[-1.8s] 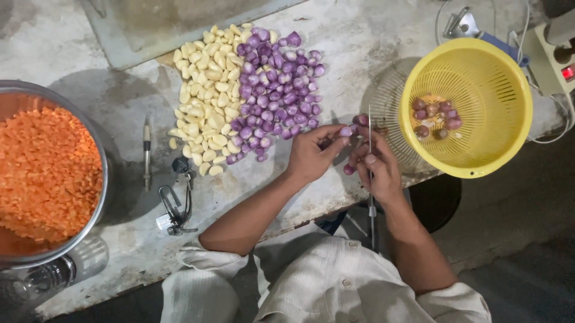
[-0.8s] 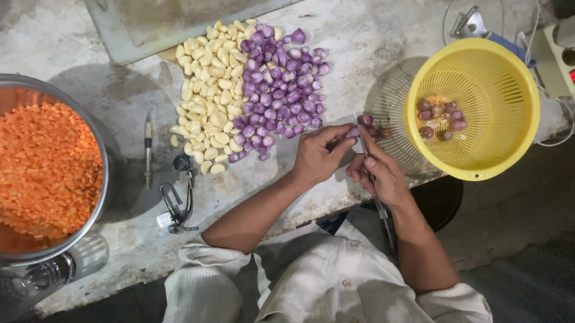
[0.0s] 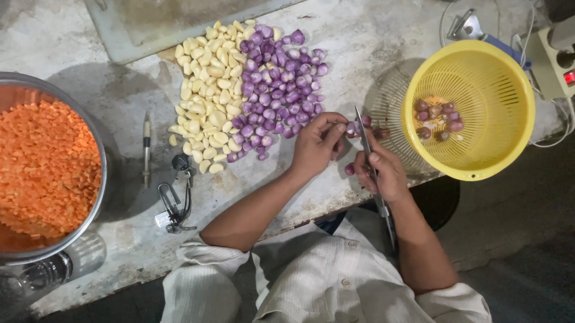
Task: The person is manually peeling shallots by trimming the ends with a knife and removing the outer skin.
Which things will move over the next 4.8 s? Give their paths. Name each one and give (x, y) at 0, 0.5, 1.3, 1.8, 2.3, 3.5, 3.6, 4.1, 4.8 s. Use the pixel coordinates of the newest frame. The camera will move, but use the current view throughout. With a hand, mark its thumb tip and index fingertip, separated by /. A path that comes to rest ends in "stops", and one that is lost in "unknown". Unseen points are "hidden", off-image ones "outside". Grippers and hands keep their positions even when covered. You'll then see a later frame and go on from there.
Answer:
small purple shallot: (350, 128) (344, 128) (345, 127) (342, 125) (338, 124) (346, 130) (347, 130) (347, 131) (343, 127)
left hand: (341, 126)/(345, 122) (342, 132)/(342, 123) (340, 128)/(344, 121) (343, 128)/(340, 122) (337, 126)/(339, 112) (350, 137)/(342, 117) (349, 135)/(342, 118) (353, 138)/(351, 123) (336, 128)/(338, 124)

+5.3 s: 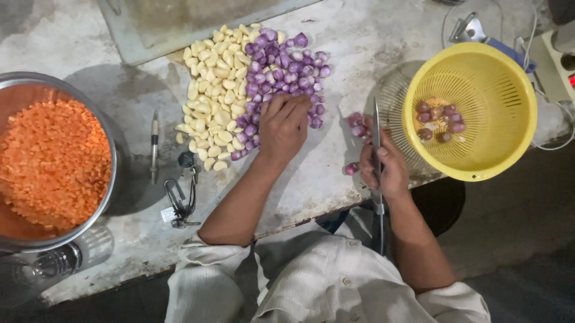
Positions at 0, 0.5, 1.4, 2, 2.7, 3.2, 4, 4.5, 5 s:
black-handled kitchen knife: (378, 177) (382, 171) (462, 219) (509, 246) (392, 196) (364, 184) (360, 186) (365, 182) (363, 181)
small reddish shallot: (350, 169) (350, 169) (350, 169) (350, 169) (342, 161) (338, 134) stops
left hand: (305, 101)/(312, 102) (350, 130)/(358, 116) (357, 159)/(362, 147) (436, 210)/(433, 210) (342, 166)/(346, 157) (341, 141)/(336, 128) (341, 141)/(335, 132) (339, 140)/(338, 128) (338, 139)/(336, 128)
right hand: (382, 148)/(370, 118) (397, 147)/(375, 124) (488, 217)/(472, 186) (550, 250)/(540, 213) (397, 169)/(376, 144) (360, 157)/(348, 131) (352, 161)/(346, 135) (360, 157)/(356, 131) (358, 157)/(352, 132)

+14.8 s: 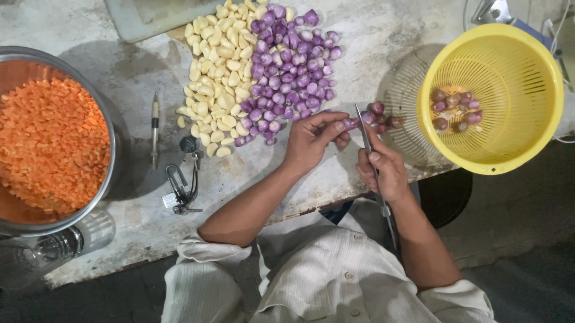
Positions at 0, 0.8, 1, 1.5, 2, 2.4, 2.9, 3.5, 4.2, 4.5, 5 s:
right hand: (374, 155)/(365, 122) (371, 155)/(364, 121) (372, 157)/(364, 121) (361, 160)/(356, 126) (372, 157)/(364, 124) (362, 161)/(358, 125) (369, 156)/(359, 125) (367, 159)/(360, 124) (375, 156)/(363, 124) (371, 157)/(362, 126) (375, 155)/(367, 123)

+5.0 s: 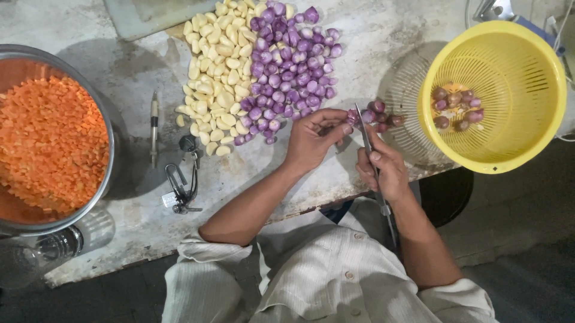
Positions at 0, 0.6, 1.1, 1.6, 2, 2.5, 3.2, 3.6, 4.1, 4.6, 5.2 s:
black-handled kitchen knife: (377, 179) (373, 180) (375, 180) (379, 178) (399, 185) (460, 269) (437, 263) (426, 232) (428, 209) (401, 196) (388, 193)
left hand: (350, 129)/(347, 115) (351, 133)/(348, 117) (342, 126)/(347, 116) (341, 123)/(344, 114) (331, 110)/(337, 112) (344, 132)/(352, 111) (367, 148)/(363, 152) (434, 178)/(429, 181) (359, 129)/(371, 100) (364, 130)/(374, 114) (367, 130)/(373, 120)
right hand: (374, 154)/(367, 122) (370, 156)/(362, 124) (371, 155)/(364, 123) (378, 151)/(368, 117) (410, 165)/(389, 126) (464, 239)/(451, 209) (434, 213)/(431, 197) (423, 182)/(412, 193) (432, 222)/(421, 205) (402, 165)/(390, 134) (390, 153)/(380, 126)

